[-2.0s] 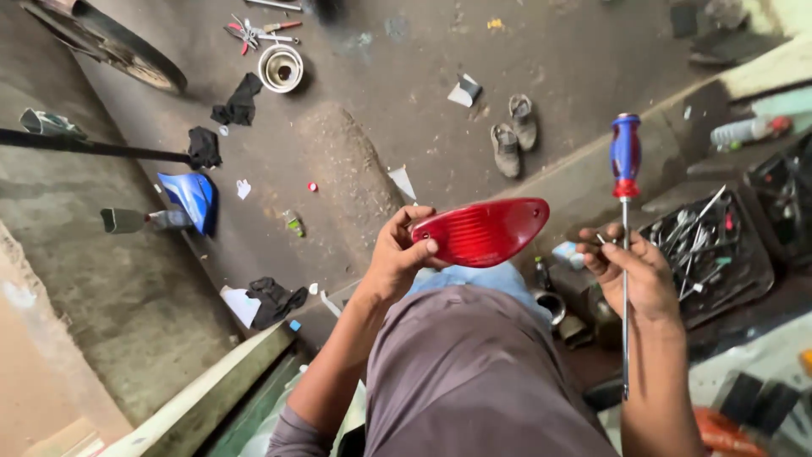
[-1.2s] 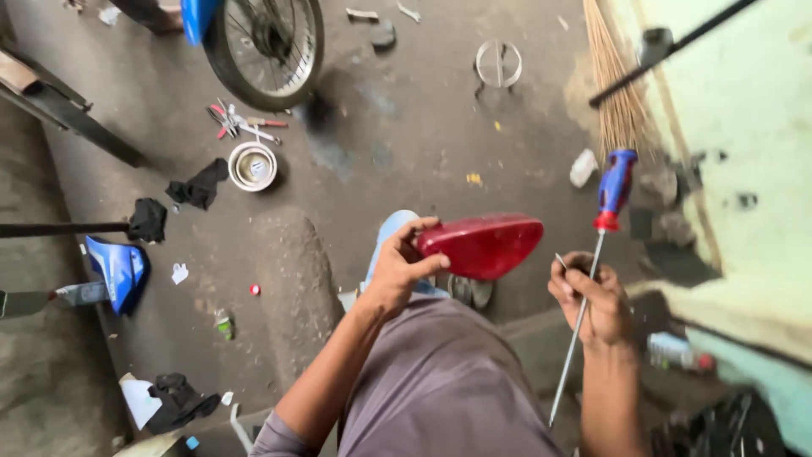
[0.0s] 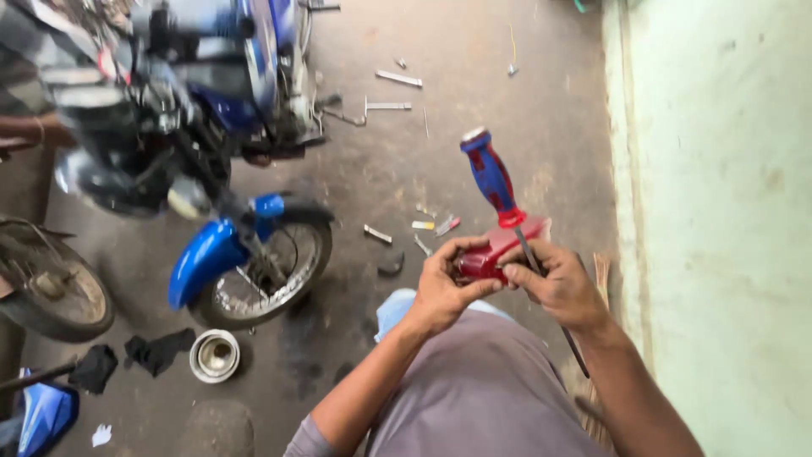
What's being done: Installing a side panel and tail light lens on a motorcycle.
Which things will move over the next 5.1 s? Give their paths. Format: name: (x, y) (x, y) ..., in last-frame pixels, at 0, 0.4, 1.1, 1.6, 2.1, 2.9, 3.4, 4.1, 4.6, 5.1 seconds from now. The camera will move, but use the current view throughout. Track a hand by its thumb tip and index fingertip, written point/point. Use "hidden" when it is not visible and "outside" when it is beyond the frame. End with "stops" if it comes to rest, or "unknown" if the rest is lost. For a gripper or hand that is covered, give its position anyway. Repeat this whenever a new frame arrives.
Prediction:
red tail light lens: (495, 253) (540, 88) outside outside outside outside outside outside outside outside
blue and red handled screwdriver: (511, 218) (549, 58) outside outside outside outside outside outside outside outside
left hand: (495, 277)/(484, 234) (538, 113)/(526, 88) outside outside outside outside outside outside outside outside
right hand: (508, 266)/(504, 262) (547, 99)/(549, 82) outside outside outside outside outside outside outside outside

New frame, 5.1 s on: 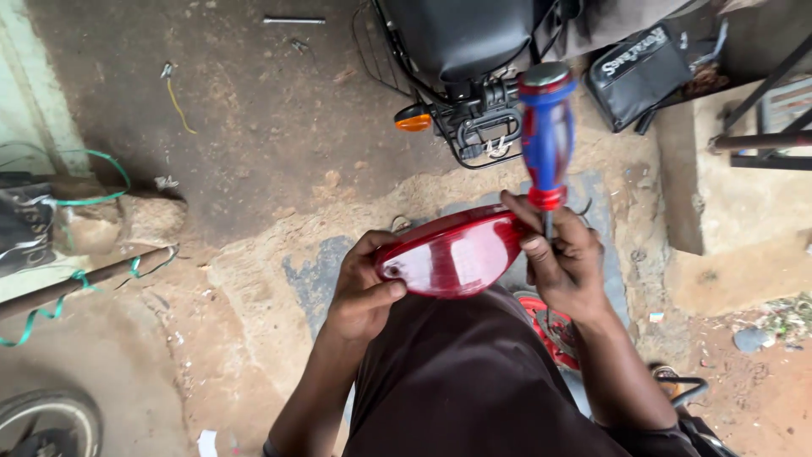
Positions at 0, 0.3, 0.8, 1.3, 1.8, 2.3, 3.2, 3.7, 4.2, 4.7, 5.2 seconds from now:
red tail light lens: (452, 254) (427, 277) (390, 335) (401, 351) (498, 332) (539, 258) (480, 158) (486, 149) (487, 133) (486, 129) (489, 119)
blue and red handled screwdriver: (547, 198) (550, 216) (520, 299) (526, 319) (614, 261) (613, 194) (536, 150) (536, 148) (539, 140) (542, 134) (543, 123)
small metal screw: hidden (495, 255) (469, 319) (477, 337) (580, 306) hidden hidden hidden hidden hidden hidden
left hand: (402, 290)/(401, 239) (367, 316)/(366, 266) (333, 382)/(328, 337) (350, 400)/(343, 356) (455, 390)/(446, 352) (518, 290)/(507, 253) (460, 173)/(454, 163) (464, 166)/(448, 147) (461, 151)/(446, 136) (463, 145)/(448, 126) (461, 140)/(445, 125)
right hand: (528, 231)/(526, 203) (526, 250)/(518, 230) (474, 345)/(483, 319) (486, 343)/(491, 342) (571, 306)/(585, 302) (587, 251)/(609, 234) (510, 150)/(521, 157) (512, 143)/(525, 142) (515, 136)/(530, 117) (519, 127)/(529, 109) (525, 115)/(536, 98)

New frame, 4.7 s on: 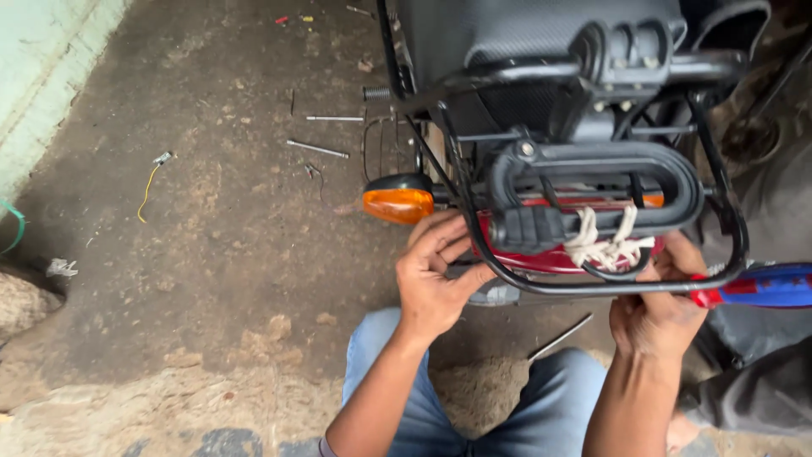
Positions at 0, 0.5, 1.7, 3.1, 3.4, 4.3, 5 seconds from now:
red tail light lens: (558, 249) (566, 229) (568, 294) (580, 358) (575, 352) (565, 351) (559, 353)
blue and red handled screwdriver: (705, 291) (697, 271) (664, 315) (660, 362) (653, 356) (639, 355) (637, 356)
left hand: (500, 267)/(471, 216) (498, 252)/(465, 208) (510, 330)/(483, 273) (488, 190)/(470, 165) (477, 186)/(466, 172) (477, 191)/(440, 210) (462, 199)/(458, 183)
right hand: (638, 263)/(661, 231) (648, 246)/(668, 221) (642, 310)/(642, 258) (648, 362)/(622, 320) (641, 355)/(617, 313) (624, 350)/(605, 310) (625, 355)/(606, 311)

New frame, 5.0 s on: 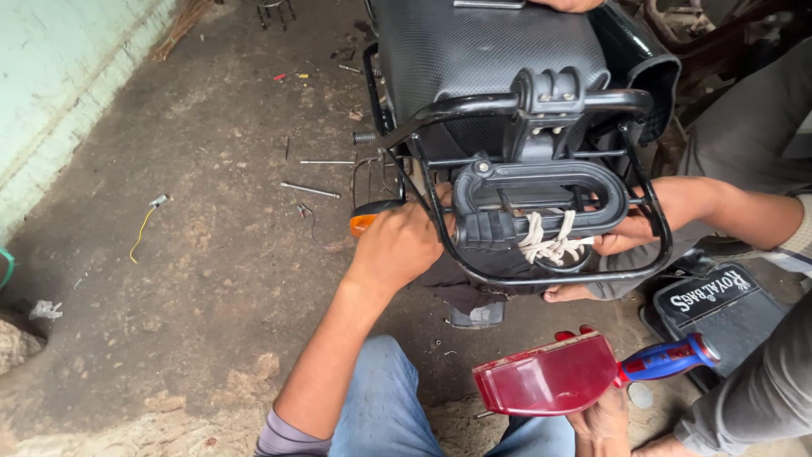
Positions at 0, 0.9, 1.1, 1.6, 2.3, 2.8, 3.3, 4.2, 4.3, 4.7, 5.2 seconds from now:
red tail light lens: (547, 376) (541, 377) (536, 379) (536, 394) (531, 386) (530, 359) (529, 327) (535, 317) (533, 316) (529, 319) (525, 289)
blue and red handled screwdriver: (620, 374) (612, 370) (606, 371) (609, 383) (608, 375) (613, 363) (617, 352) (622, 347) (618, 346) (612, 347) (611, 323)
left hand: (443, 222)/(438, 208) (444, 224)/(442, 207) (443, 218)/(445, 206) (451, 212)/(447, 202) (458, 213)/(444, 208) (450, 208)/(441, 205) (436, 209)/(432, 205) (437, 219)/(440, 200) (436, 215)/(440, 200) (446, 208)/(438, 205) (448, 212)/(435, 207)
right hand: (609, 373)/(589, 333) (591, 371)/(573, 331) (586, 373)/(569, 331) (594, 384)/(572, 343) (587, 375)/(571, 336) (589, 362)/(576, 320) (596, 342)/(584, 315) (605, 341)/(590, 315) (603, 341)/(587, 314) (592, 336)/(580, 309) (587, 312)/(582, 286)

